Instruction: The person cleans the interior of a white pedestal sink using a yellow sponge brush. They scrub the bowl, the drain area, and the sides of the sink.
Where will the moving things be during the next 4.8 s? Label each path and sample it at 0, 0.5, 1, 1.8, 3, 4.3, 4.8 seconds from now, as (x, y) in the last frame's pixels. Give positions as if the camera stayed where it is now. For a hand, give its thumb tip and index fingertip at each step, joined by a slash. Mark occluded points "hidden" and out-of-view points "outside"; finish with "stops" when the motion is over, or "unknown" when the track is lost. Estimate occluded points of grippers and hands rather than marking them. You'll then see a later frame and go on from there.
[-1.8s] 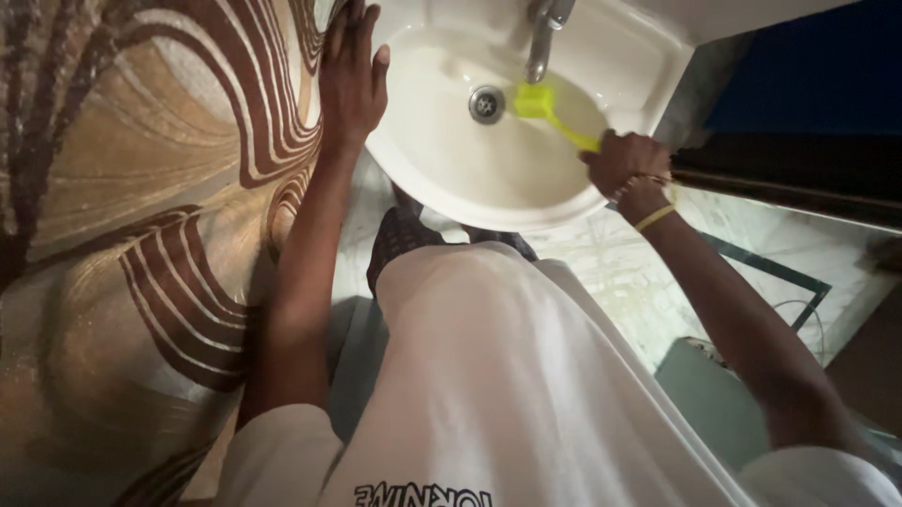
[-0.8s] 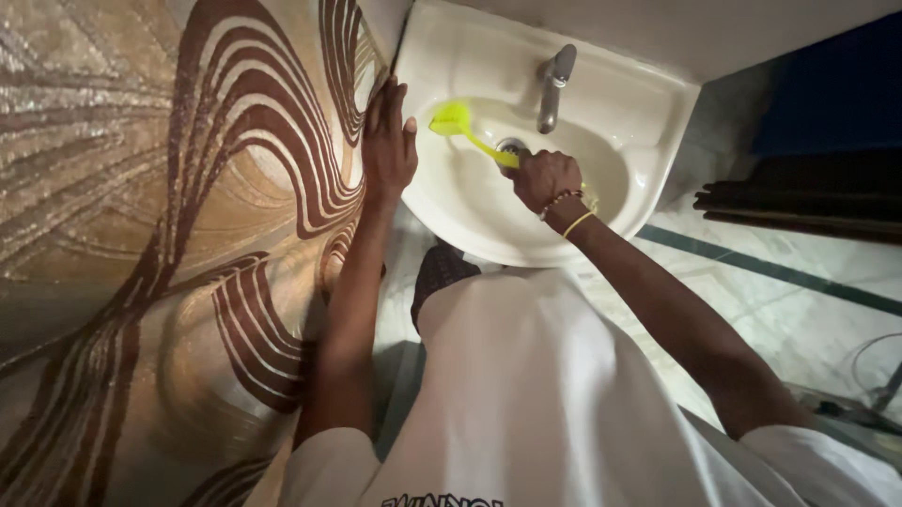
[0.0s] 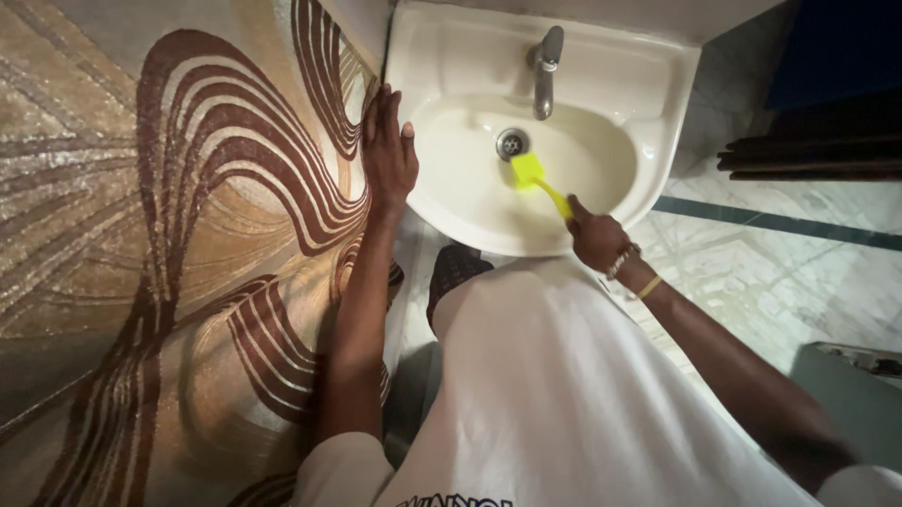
yellow sponge brush: (543, 186) (507, 199) (526, 202) (508, 184) (538, 149) (539, 152) (514, 167)
right hand: (572, 224)/(573, 195) (567, 225)/(556, 206) (569, 219)/(559, 197) (542, 223)/(538, 192) (575, 184)/(567, 151) (576, 176)/(566, 146) (549, 203)/(538, 170)

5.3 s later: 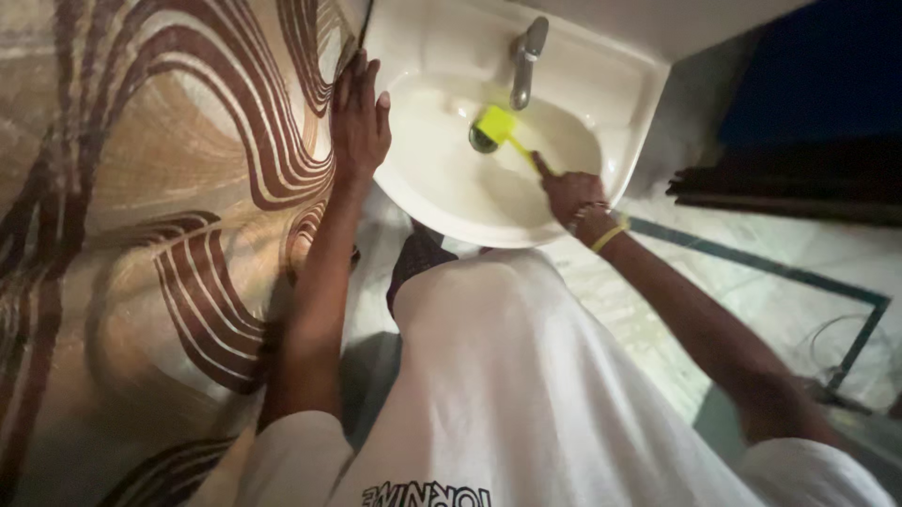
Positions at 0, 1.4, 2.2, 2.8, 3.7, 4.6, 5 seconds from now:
yellow sponge brush: (513, 142) (435, 175) (470, 141) (502, 154) (484, 165) (519, 149) (506, 140)
left hand: (384, 93)/(373, 62) (374, 76)/(368, 45) (373, 76)/(368, 42) (371, 86)/(356, 56) (360, 91)/(340, 64) (353, 87)/(347, 59) (353, 86)/(345, 62)
right hand: (543, 185)/(534, 152) (465, 212)/(473, 211) (489, 190)/(502, 186) (537, 198)/(552, 187) (517, 205)/(525, 179) (544, 188)/(560, 173) (536, 180)/(554, 168)

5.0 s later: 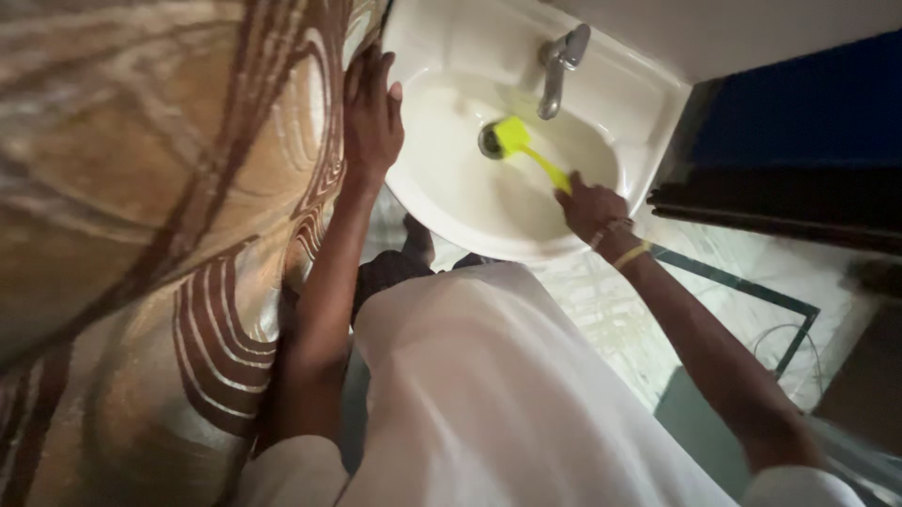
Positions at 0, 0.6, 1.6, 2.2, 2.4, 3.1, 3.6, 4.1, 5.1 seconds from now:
yellow sponge brush: (531, 154) (532, 180) (465, 126) (452, 172) (470, 144) (497, 214) (545, 163) (483, 130) (521, 151)
right hand: (559, 197)/(575, 186) (554, 213)/(568, 199) (485, 174)/(498, 177) (479, 223)/(493, 216) (484, 193)/(500, 190) (538, 255)/(547, 249) (565, 207)/(582, 200) (506, 182)/(522, 173) (536, 198)/(553, 187)

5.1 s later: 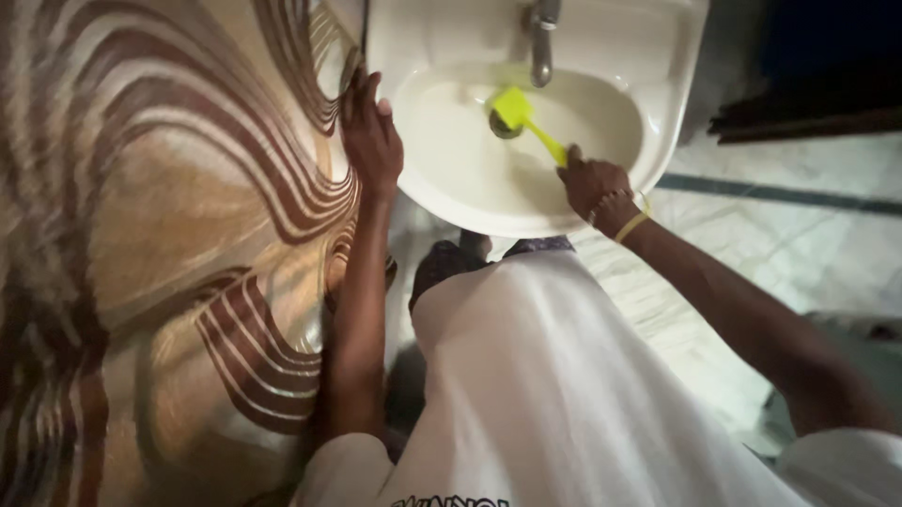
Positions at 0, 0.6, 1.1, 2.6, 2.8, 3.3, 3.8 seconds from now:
yellow sponge brush: (533, 128) (510, 155) (517, 133) (557, 171) (544, 170) (530, 179) (533, 180)
left hand: (380, 99)/(373, 71) (377, 103)/(365, 82) (380, 107)/(356, 89) (391, 200)/(374, 182) (397, 261)/(391, 266) (404, 342)/(403, 345) (409, 336)/(409, 342)
right hand: (559, 171)/(577, 154) (551, 192)/(562, 165) (555, 166)/(570, 147) (595, 223)/(599, 194) (599, 227)/(602, 201) (596, 227)/(605, 203) (605, 233)/(614, 216)

